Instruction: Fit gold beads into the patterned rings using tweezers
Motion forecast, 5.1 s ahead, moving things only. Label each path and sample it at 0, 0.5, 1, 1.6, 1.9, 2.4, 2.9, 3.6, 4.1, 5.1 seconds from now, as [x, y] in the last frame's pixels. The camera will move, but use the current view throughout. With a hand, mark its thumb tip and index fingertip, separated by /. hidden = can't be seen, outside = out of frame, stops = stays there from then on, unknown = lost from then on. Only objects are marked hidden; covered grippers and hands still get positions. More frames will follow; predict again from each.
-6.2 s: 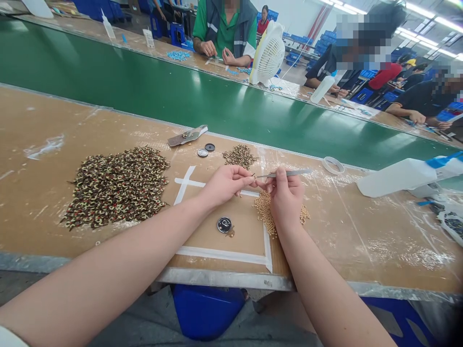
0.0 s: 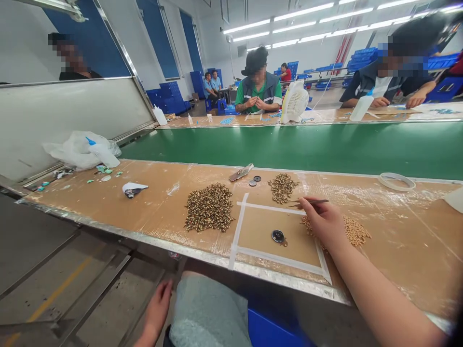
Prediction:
metal tweezers: [308, 202] [307, 202] [307, 200] [312, 194] [310, 193] [316, 198] [310, 206] [306, 203] [308, 199] [328, 191]
small patterned ring: hidden hidden hidden [286, 179] [292, 180] [287, 181] [288, 186] [290, 187] [290, 187] [298, 191]
right hand: [301, 201]/[299, 203] [304, 200]/[299, 201] [303, 196]/[301, 207] [309, 191]/[306, 197] [308, 190]/[306, 194] [312, 193]/[311, 203] [305, 206]/[308, 214] [303, 202]/[302, 208] [306, 197]/[303, 203] [331, 188]/[321, 191]

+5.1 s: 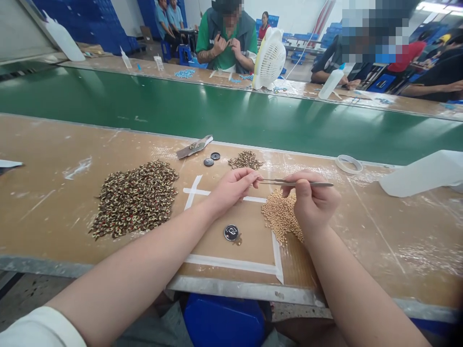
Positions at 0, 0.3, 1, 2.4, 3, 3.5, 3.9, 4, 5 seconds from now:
metal tweezers: [296, 183] [294, 183] [294, 184] [295, 179] [257, 210] [251, 216] [263, 204] [277, 194] [293, 173]
left hand: [260, 174]/[260, 181] [261, 175]/[257, 188] [263, 175]/[260, 188] [263, 179]/[262, 191] [253, 173]/[243, 184] [259, 177]/[262, 182] [260, 180]/[260, 176] [260, 180]/[259, 177] [258, 184]/[260, 180]
right hand: [300, 180]/[287, 183] [296, 179]/[284, 183] [295, 182]/[285, 185] [300, 173]/[286, 180] [256, 205]/[253, 217] [246, 216]/[249, 227] [263, 199]/[258, 211] [280, 185]/[272, 196] [304, 164]/[292, 174]

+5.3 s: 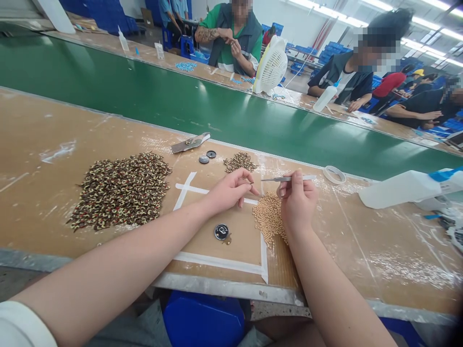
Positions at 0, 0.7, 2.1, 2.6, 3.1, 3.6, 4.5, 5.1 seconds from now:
metal tweezers: [288, 178] [288, 179] [281, 182] stops
small patterned ring: [252, 185] [250, 186] [255, 191] [255, 193] stops
left hand: [251, 187]/[253, 184] [249, 190]/[250, 184] [256, 197]/[251, 186] stops
right hand: [298, 171]/[286, 179] [298, 171]/[286, 179] [288, 172]/[277, 184] stops

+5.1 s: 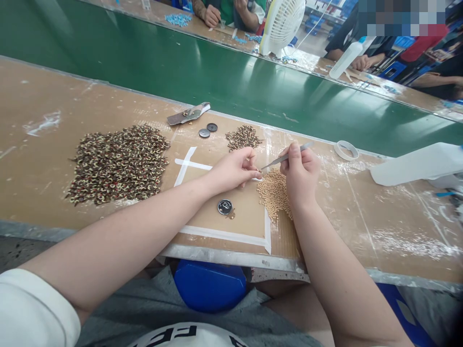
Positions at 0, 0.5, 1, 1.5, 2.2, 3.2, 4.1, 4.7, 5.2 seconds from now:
metal tweezers: [286, 156] [286, 156] [286, 156] [287, 156] [292, 155] [259, 173] [286, 151] [296, 151] [297, 152]
small patterned ring: [260, 171] [259, 171] [260, 171] [261, 172] [261, 175] [225, 151] [254, 159] [257, 155] [262, 159]
left hand: [260, 175]/[251, 165] [260, 175]/[250, 166] [263, 177]/[249, 164] [264, 176]/[248, 163] [264, 179]/[257, 168] [225, 153]/[225, 154] [254, 164]/[248, 167] [256, 155]/[252, 153] [262, 160]/[257, 158]
right hand: [295, 143]/[281, 160] [293, 143]/[280, 162] [294, 142]/[282, 161] [297, 141]/[283, 160] [304, 140]/[288, 156] [248, 179]/[249, 185] [286, 143]/[273, 151] [294, 145]/[276, 153] [291, 148]/[276, 155]

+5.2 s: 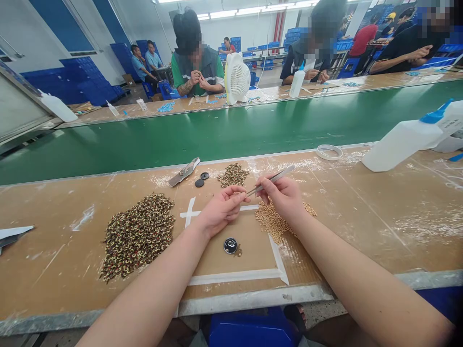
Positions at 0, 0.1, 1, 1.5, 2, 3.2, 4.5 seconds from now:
metal tweezers: [271, 180] [270, 180] [272, 189] [271, 191] [278, 180] [276, 178] [275, 185]
small patterned ring: [246, 194] [245, 194] [244, 194] [245, 195] [250, 193] [214, 198] hidden
left hand: [246, 195]/[244, 193] [245, 194]/[243, 193] [244, 193]/[240, 193] [245, 194]/[240, 192] [249, 194]/[249, 197] [186, 181]/[188, 181] [244, 193]/[240, 185]
right hand: [262, 180]/[257, 187] [263, 179]/[257, 186] [257, 191]/[254, 197] [256, 193]/[253, 197] [266, 179]/[261, 190] [266, 177]/[262, 189] [260, 188]/[262, 202]

